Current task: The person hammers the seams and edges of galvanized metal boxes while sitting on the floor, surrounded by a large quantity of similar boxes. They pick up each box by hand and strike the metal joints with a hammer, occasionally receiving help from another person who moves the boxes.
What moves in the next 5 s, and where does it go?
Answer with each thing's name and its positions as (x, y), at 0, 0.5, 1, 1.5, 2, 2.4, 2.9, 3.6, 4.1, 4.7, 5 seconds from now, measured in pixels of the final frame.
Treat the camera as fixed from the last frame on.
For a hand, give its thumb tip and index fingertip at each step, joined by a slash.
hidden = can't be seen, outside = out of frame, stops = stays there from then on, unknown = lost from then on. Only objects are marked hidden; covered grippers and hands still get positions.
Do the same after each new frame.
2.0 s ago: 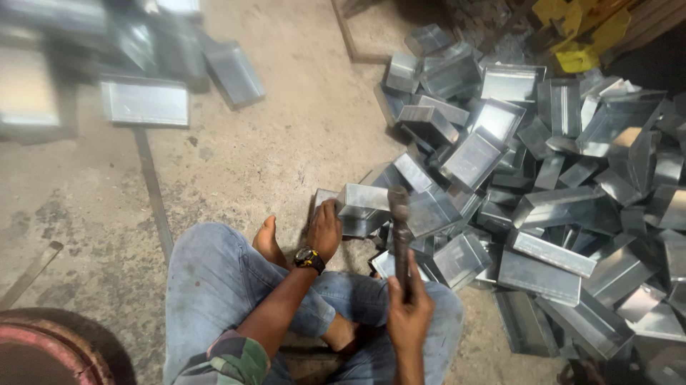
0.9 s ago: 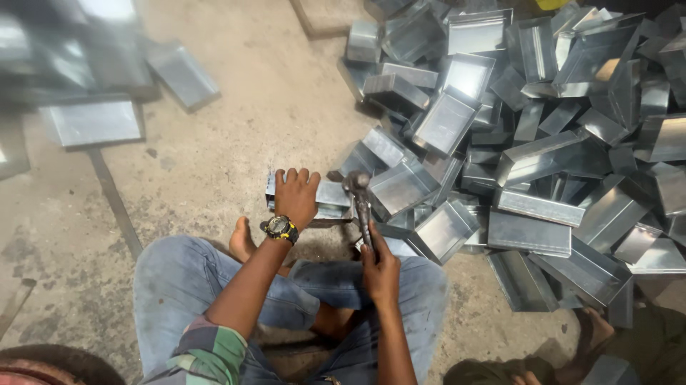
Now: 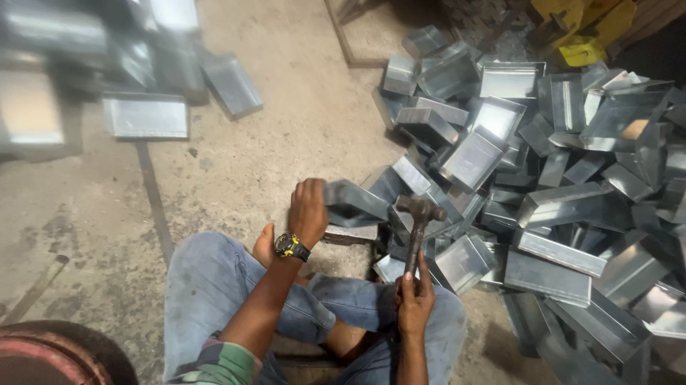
ball-peen hammer: (417, 235) (403, 232) (402, 235) (427, 223) (420, 224) (418, 228) (368, 222) (361, 209) (367, 220) (410, 222) (387, 239)
galvanized metal box: (354, 203) (369, 218) (356, 216) (358, 212) (342, 220) (337, 252) (339, 244) (363, 215) (364, 211) (340, 214) (333, 212)
left hand: (318, 203)/(322, 187) (356, 205)/(359, 198) (335, 208)/(338, 180) (329, 219)/(326, 199) (341, 213)/(342, 204) (320, 231)/(318, 236) (323, 233)/(320, 237) (338, 224)/(332, 207) (334, 220)/(332, 204) (340, 206)/(342, 199) (325, 218)/(332, 196)
right hand: (407, 273)/(422, 252) (398, 276)/(412, 250) (396, 277)/(409, 253) (410, 265)/(428, 240) (410, 267)/(425, 243) (406, 273)/(423, 246) (367, 266)/(378, 241) (383, 250)/(389, 214) (378, 264)/(384, 237) (400, 263)/(417, 240) (384, 276)/(396, 255)

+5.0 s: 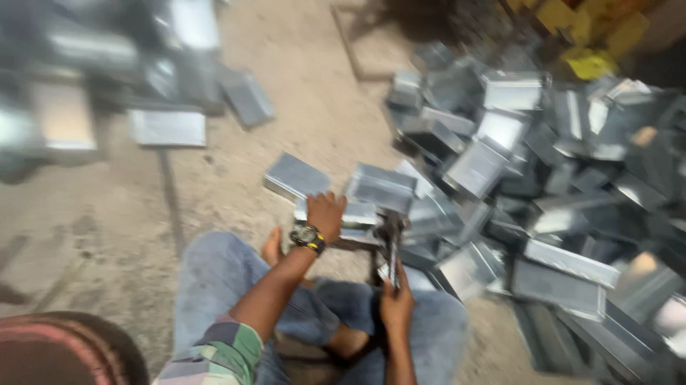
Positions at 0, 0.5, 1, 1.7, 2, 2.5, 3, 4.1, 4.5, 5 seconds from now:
ball-peen hammer: (392, 244) (392, 261) (391, 265) (393, 258) (419, 261) (452, 264) (426, 247) (421, 248) (476, 266) (426, 245)
galvanized metal box: (341, 216) (281, 138) hidden hidden hidden hidden hidden hidden hidden hidden
galvanized metal box: (381, 187) (381, 187) (381, 187) (396, 202) (377, 210) (360, 227) (360, 224) (364, 231) (359, 218) (360, 223)
left hand: (333, 221)/(341, 201) (247, 142)/(256, 147) (298, 200)/(296, 170) (363, 205)/(374, 188) (361, 231)/(366, 230) (370, 222)/(356, 192) (362, 228)/(359, 194) (354, 241)/(356, 204) (357, 226)/(345, 203) (357, 234)/(344, 209)
right hand: (388, 280)/(401, 261) (389, 288)/(400, 270) (388, 297)/(398, 277) (390, 291)/(400, 274) (406, 294)/(423, 281) (424, 298)/(448, 282) (413, 286)/(432, 268) (411, 283)/(427, 265) (435, 299)/(465, 281) (409, 287)/(428, 269)

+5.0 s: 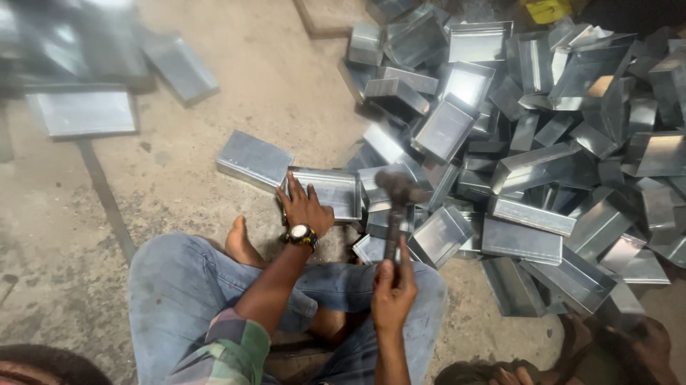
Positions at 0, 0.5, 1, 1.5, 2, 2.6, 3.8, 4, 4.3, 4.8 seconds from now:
ball-peen hammer: (397, 216) (385, 209) (415, 209) (403, 211) (365, 212) (386, 201) (397, 200) (409, 191) (386, 199) (395, 203)
left hand: (323, 209)/(305, 184) (322, 204)/(305, 194) (314, 183)/(318, 174) (320, 196)/(316, 181) (314, 195)/(316, 183) (291, 196)/(282, 177) (316, 178)/(319, 169) (323, 176)/(324, 168) (326, 177)/(326, 171) (296, 193)/(292, 176)
right hand: (384, 262)/(401, 240) (379, 246)/(392, 228) (403, 253)/(419, 232) (381, 234)/(402, 216) (366, 248)/(371, 235) (363, 230)/(369, 219) (390, 250)/(409, 221) (390, 241)/(412, 213) (381, 246)/(397, 220) (383, 253)/(402, 226)

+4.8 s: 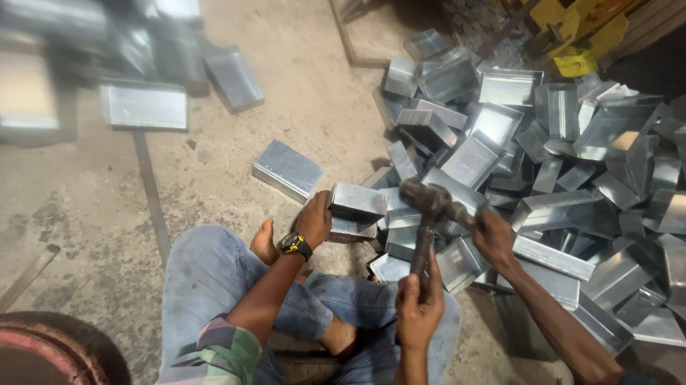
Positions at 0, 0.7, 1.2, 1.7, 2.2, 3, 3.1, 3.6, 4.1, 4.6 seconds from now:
ball-peen hammer: (427, 230) (547, 257) (430, 240) (412, 244) (433, 245) (358, 222) (384, 231) (385, 213) (357, 220) (343, 224)
galvanized metal box: (357, 207) (342, 212) (341, 216) (341, 215) (340, 215) (347, 205) (346, 210) (352, 207) stops
left hand: (328, 209)/(327, 194) (344, 216)/(347, 203) (339, 214)/(343, 205) (339, 213)/(341, 203) (338, 212)/(342, 202) (317, 217)/(310, 198) stops
right hand: (410, 277)/(431, 253) (470, 291)/(514, 275) (415, 284)/(435, 261) (398, 281)/(414, 260) (411, 279)/(433, 260) (359, 256)/(369, 235) (370, 265)/(386, 244) (373, 267)/(390, 241) (361, 265)/(372, 242) (348, 261)/(358, 238)

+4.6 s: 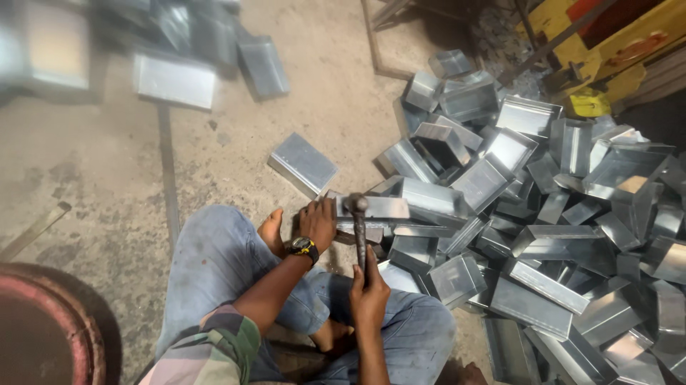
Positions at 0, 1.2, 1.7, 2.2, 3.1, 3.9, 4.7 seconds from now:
ball-peen hammer: (360, 230) (425, 252) (394, 241) (401, 253) (376, 266) (373, 278) (416, 289)
galvanized metal box: (371, 213) (371, 212) (347, 213) (349, 212) hidden hidden hidden
galvanized metal box: (302, 165) (302, 165) (302, 165) (302, 165) (302, 165) (318, 175) (341, 225)
left hand: (331, 217)/(329, 203) (340, 207)/(345, 196) (348, 210)/(353, 201) (346, 211)/(347, 201) (273, 132)/(260, 115) (325, 196)/(351, 152) (306, 241)/(320, 187)
right hand: (360, 267)/(373, 246) (411, 290)/(427, 276) (386, 276)/(398, 261) (391, 287)/(400, 275) (372, 293)/(378, 287) (366, 305)/(375, 298) (403, 308)/(408, 299)

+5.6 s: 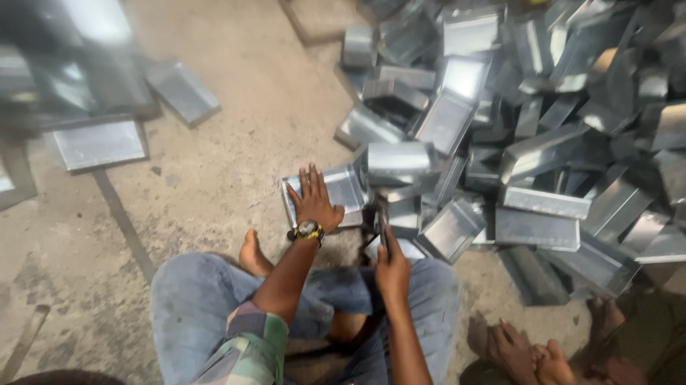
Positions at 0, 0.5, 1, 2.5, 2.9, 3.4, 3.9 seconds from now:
ball-peen hammer: (383, 225) (372, 218) (377, 204) (382, 213) (379, 203) (396, 215) (386, 224)
galvanized metal box: (324, 198) (325, 198) (321, 211) (318, 189) (324, 209) (330, 215) (333, 208)
left hand: (338, 206)/(314, 169) (343, 213)/(320, 184) (335, 233)/(319, 200) (337, 198)/(311, 161) (339, 223)/(321, 181) (326, 196)/(321, 187) (329, 184)/(328, 183)
right hand: (379, 240)/(390, 218) (373, 247)/(386, 224) (372, 232)/(383, 212) (382, 242)/(393, 222) (372, 236)/(383, 213) (387, 250)/(402, 225) (386, 258)/(396, 234)

